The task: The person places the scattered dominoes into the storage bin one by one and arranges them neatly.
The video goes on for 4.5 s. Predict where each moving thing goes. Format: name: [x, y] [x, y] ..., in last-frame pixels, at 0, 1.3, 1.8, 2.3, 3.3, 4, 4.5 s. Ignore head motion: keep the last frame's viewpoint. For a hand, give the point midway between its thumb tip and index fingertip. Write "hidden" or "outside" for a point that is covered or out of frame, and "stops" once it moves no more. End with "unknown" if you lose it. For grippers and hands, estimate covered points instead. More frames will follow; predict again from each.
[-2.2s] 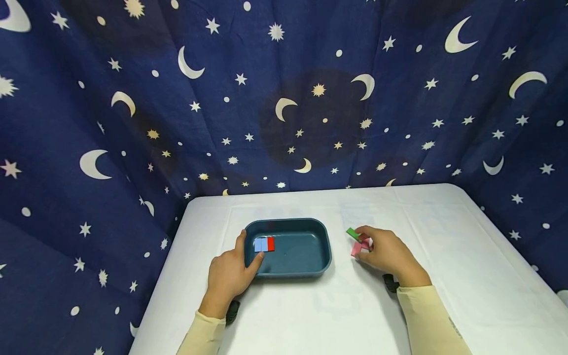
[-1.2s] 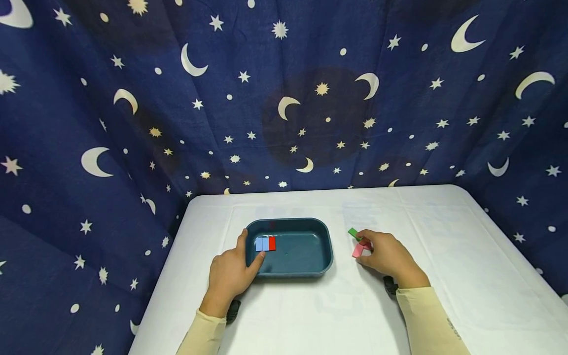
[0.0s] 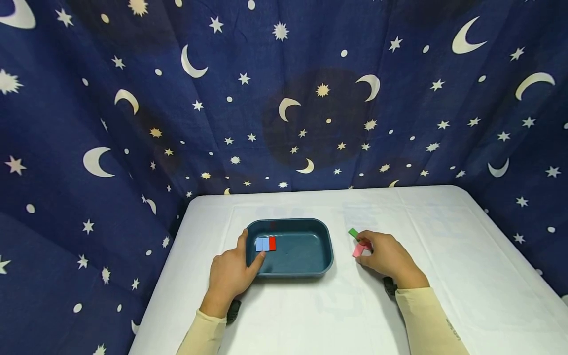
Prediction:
pink domino: [358, 251] [355, 249] [338, 228] [314, 220] [273, 233] [277, 242] [277, 243]
right hand: [369, 249] [364, 247] [348, 227] [323, 220] [281, 232] [284, 240] [284, 240]

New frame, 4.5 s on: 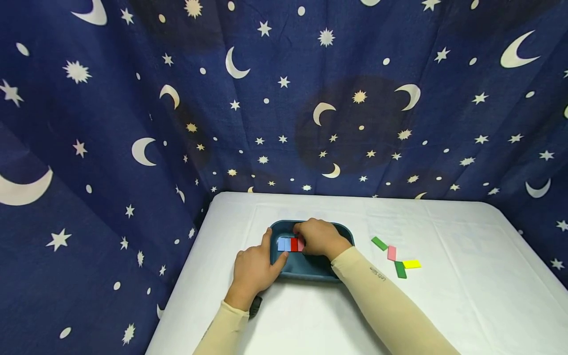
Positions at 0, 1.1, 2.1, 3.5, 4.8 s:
right hand: [308, 243] [308, 243] [379, 249] [410, 262] [411, 263]

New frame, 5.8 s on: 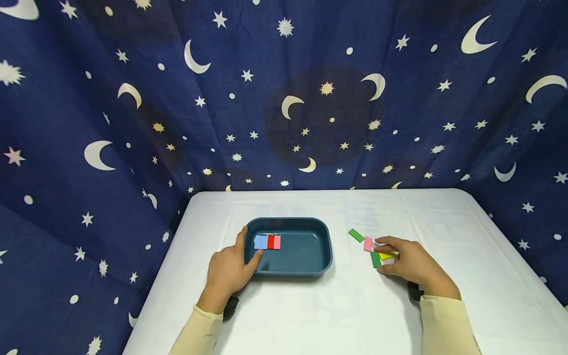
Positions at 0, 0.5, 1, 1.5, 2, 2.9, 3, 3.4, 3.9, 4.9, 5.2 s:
green domino: [375, 259] [375, 259] [376, 259] [371, 255] [350, 237] [289, 218] [286, 218] [276, 231] [281, 239] stops
right hand: [385, 257] [385, 257] [384, 255] [379, 251] [358, 234] [297, 217] [293, 218] [283, 230] [287, 238] [289, 242] [289, 242]

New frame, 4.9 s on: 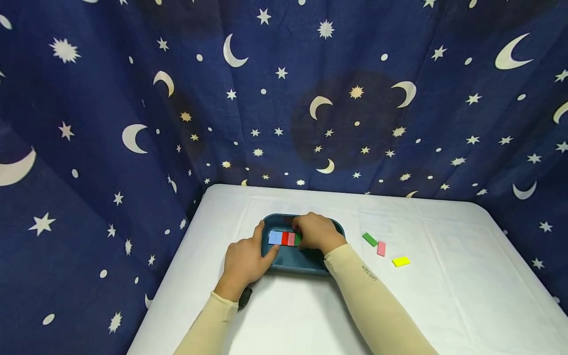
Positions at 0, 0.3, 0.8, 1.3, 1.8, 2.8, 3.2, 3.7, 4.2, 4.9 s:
right hand: [305, 241] [305, 241] [305, 240] [307, 233] [345, 231] [379, 251] [382, 249] [404, 249] [411, 258] [410, 259]

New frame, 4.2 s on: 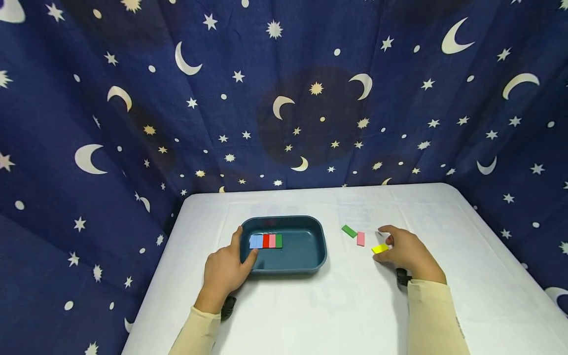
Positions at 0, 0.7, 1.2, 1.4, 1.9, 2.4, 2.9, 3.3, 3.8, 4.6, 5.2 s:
yellow domino: [381, 248] [381, 248] [380, 248] [380, 248] [380, 248] [378, 242] [349, 226] [318, 206] [284, 206] [275, 233] [283, 240]
right hand: [387, 246] [385, 246] [385, 247] [384, 247] [384, 246] [382, 241] [356, 223] [324, 205] [289, 207] [281, 234] [290, 237]

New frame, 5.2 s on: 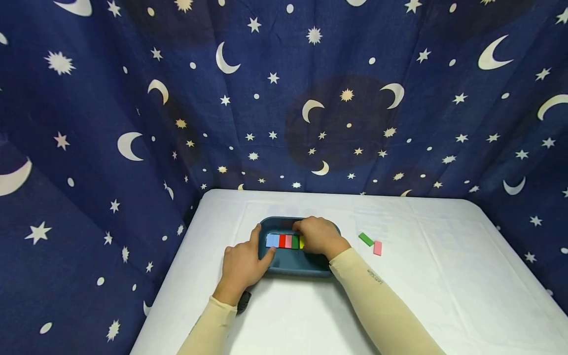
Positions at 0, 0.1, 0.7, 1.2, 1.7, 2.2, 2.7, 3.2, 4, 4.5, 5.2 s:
right hand: [308, 239] [309, 239] [306, 242] [305, 242] [308, 235] [345, 230] [373, 242] [380, 243] [386, 247] stops

